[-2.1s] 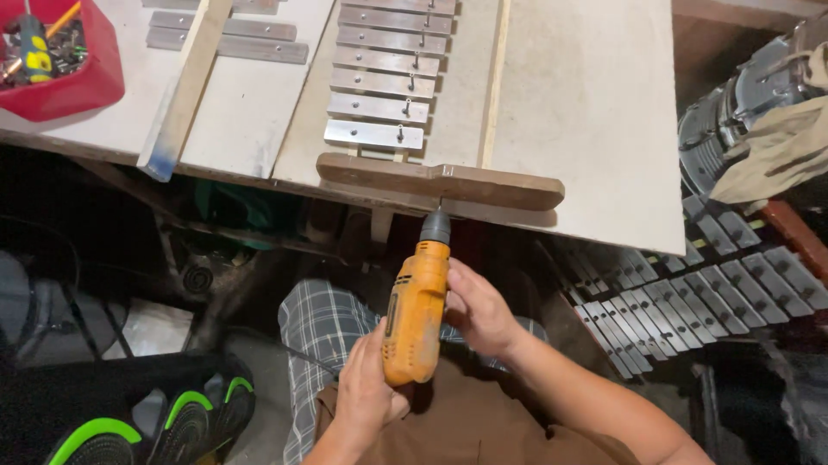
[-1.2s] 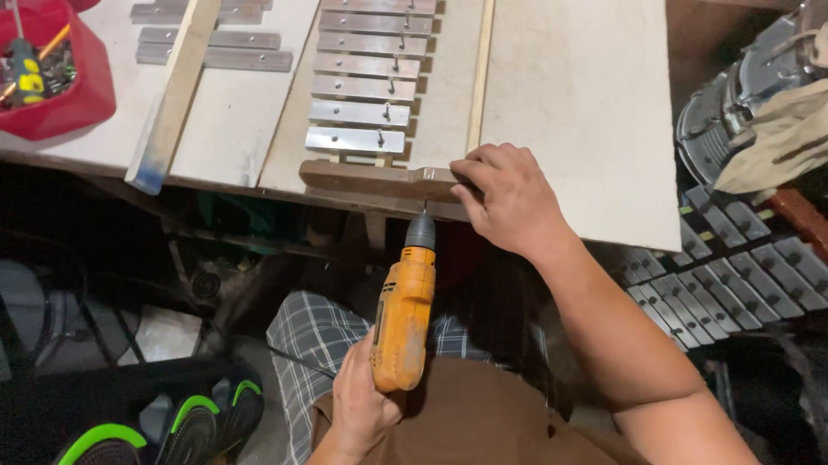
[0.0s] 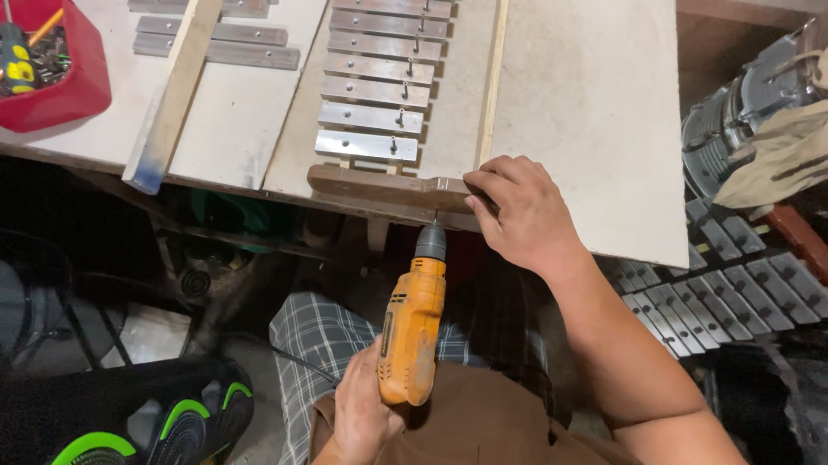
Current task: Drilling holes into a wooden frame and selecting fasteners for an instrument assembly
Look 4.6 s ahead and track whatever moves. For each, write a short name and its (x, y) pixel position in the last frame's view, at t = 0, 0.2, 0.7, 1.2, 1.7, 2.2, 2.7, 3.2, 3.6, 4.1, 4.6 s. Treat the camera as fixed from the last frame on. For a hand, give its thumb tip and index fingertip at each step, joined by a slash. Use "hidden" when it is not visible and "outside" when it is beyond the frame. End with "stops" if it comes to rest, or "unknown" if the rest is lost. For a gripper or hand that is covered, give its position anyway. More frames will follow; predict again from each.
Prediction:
orange electric drill: (414, 325) (415, 323) (416, 323) (416, 321) (417, 319) (395, 348) (378, 350) (367, 361) (368, 361) (376, 355) (390, 340)
left hand: (409, 395)/(374, 338) (414, 395)/(375, 338) (414, 402)/(375, 338) (401, 402)/(374, 336) (415, 401)/(377, 335) (384, 412)/(355, 362) (381, 418)/(338, 368) (369, 424)/(333, 378) (377, 419)/(336, 377) (380, 420)/(343, 370) (390, 410)/(355, 353)
right hand: (471, 199)/(467, 181) (472, 198)/(466, 180) (473, 198)/(468, 179) (473, 198)/(468, 178) (474, 198)/(468, 180) (478, 194)/(474, 176) (434, 198)/(432, 177) (434, 198)/(432, 178) (435, 197)/(433, 178) (433, 199)/(431, 182) (431, 196)/(427, 182)

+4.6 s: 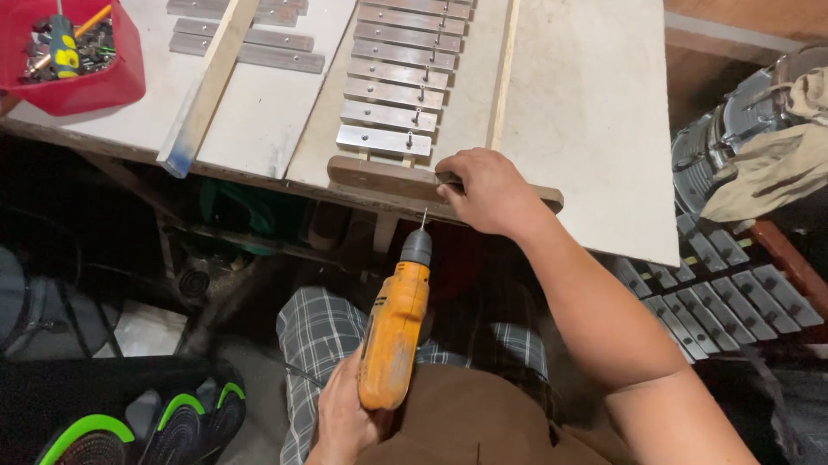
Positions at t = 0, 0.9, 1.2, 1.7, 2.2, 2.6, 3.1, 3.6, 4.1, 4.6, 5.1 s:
orange electric drill: (396, 328) (405, 320) (402, 320) (406, 323) (409, 316) (408, 313) (415, 303) (419, 295) (419, 295) (418, 300) (418, 303)
left hand: (394, 395)/(362, 340) (403, 382)/(372, 334) (409, 386)/(373, 334) (406, 385)/(371, 338) (415, 382)/(375, 332) (404, 378)/(373, 330) (409, 373)/(378, 318) (420, 362)/(382, 311) (403, 367)/(382, 310) (416, 368)/(379, 318) (401, 384)/(378, 323)
right hand: (442, 189)/(438, 177) (447, 187)/(437, 171) (451, 182)/(451, 156) (526, 214)/(530, 196) (523, 214)/(533, 203) stops

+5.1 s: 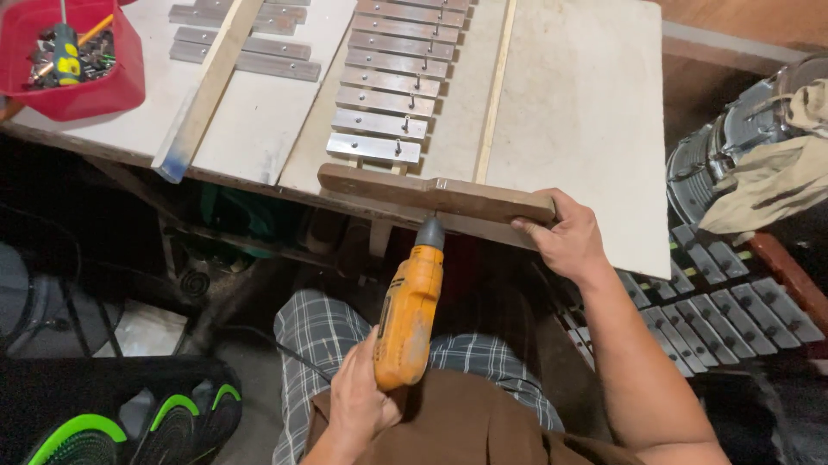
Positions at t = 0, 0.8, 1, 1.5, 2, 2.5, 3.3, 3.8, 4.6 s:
left hand: (391, 390)/(370, 329) (389, 393)/(364, 338) (401, 387)/(364, 337) (399, 385)/(364, 336) (402, 385)/(367, 337) (401, 385)/(367, 335) (402, 389)/(365, 337) (401, 382)/(367, 331) (412, 375)/(378, 321)

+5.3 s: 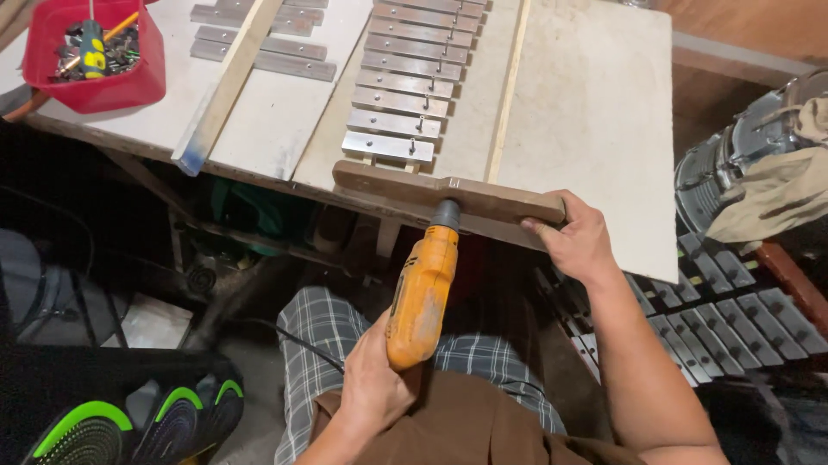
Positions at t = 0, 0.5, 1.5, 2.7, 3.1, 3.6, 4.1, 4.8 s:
orange electric drill: (424, 292) (415, 304) (416, 297) (409, 321) (409, 318) (410, 314) (418, 299) (409, 315)
left hand: (418, 358)/(393, 304) (413, 362)/(403, 327) (416, 361)/(394, 319) (408, 383)/(379, 337) (404, 378)/(383, 336) (409, 375)/(396, 341) (416, 362)/(393, 314) (420, 374)/(390, 333)

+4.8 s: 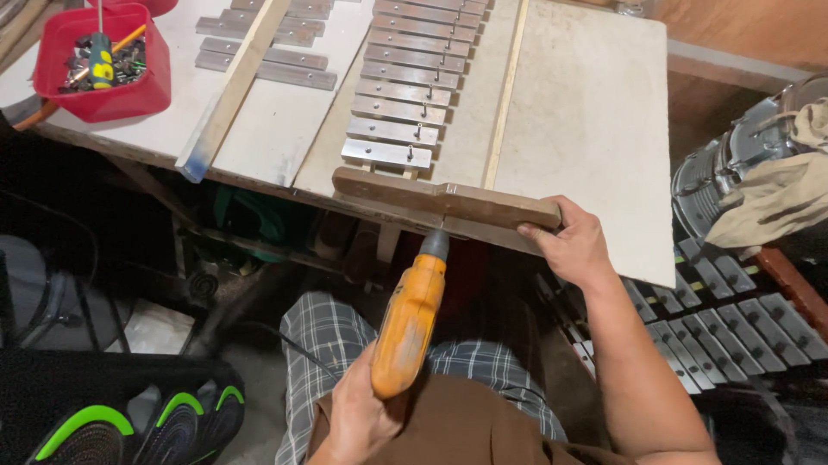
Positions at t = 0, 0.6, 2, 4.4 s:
orange electric drill: (409, 319) (407, 324) (415, 299) outside
left hand: (420, 378)/(390, 337) (404, 385)/(377, 342) (422, 361)/(397, 321) (43, 167)/(15, 181)
right hand: (523, 227)/(533, 218) (523, 228)/(533, 218) (521, 228)/(531, 219) (313, 112)/(307, 107)

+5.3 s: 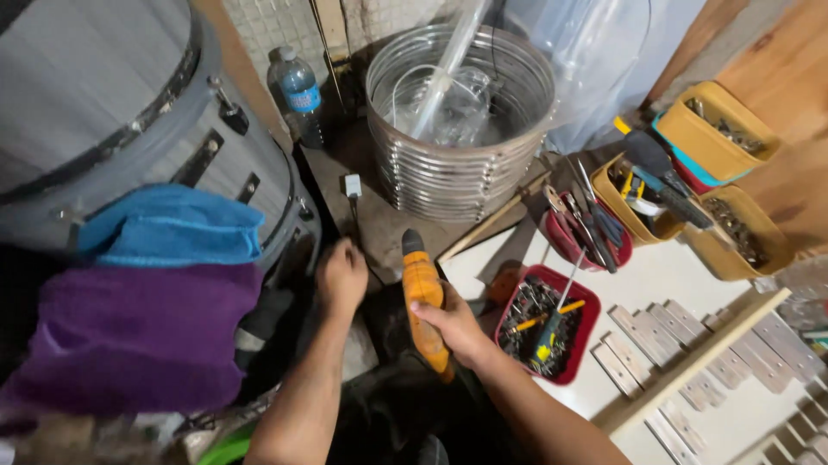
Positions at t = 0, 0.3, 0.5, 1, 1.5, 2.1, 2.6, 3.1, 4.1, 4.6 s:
orange electric drill: (424, 300) (396, 260) (384, 244) (368, 219) (366, 190) (362, 184) stops
white charger with cable: (352, 186) (351, 184) (345, 193) (332, 221) (325, 198) (364, 207) (409, 207) (434, 241) (445, 200) (449, 234)
left hand: (356, 253)/(354, 247) (349, 215)/(351, 221) (338, 221)/(339, 225) (324, 233)/(323, 239) (317, 224)/(312, 221) (356, 237)/(353, 230) (339, 115)/(344, 124) (360, 89)/(362, 102) (398, 228)/(404, 213) (435, 246)/(431, 234)
right hand: (409, 304)/(426, 282) (376, 287)/(406, 266) (365, 273)/(403, 256) (354, 247)/(391, 235) (344, 220)/(394, 201) (364, 226)/(367, 232) (416, 229)/(414, 240) (441, 269)/(440, 279) (413, 220)/(432, 227) (447, 251)/(472, 229)

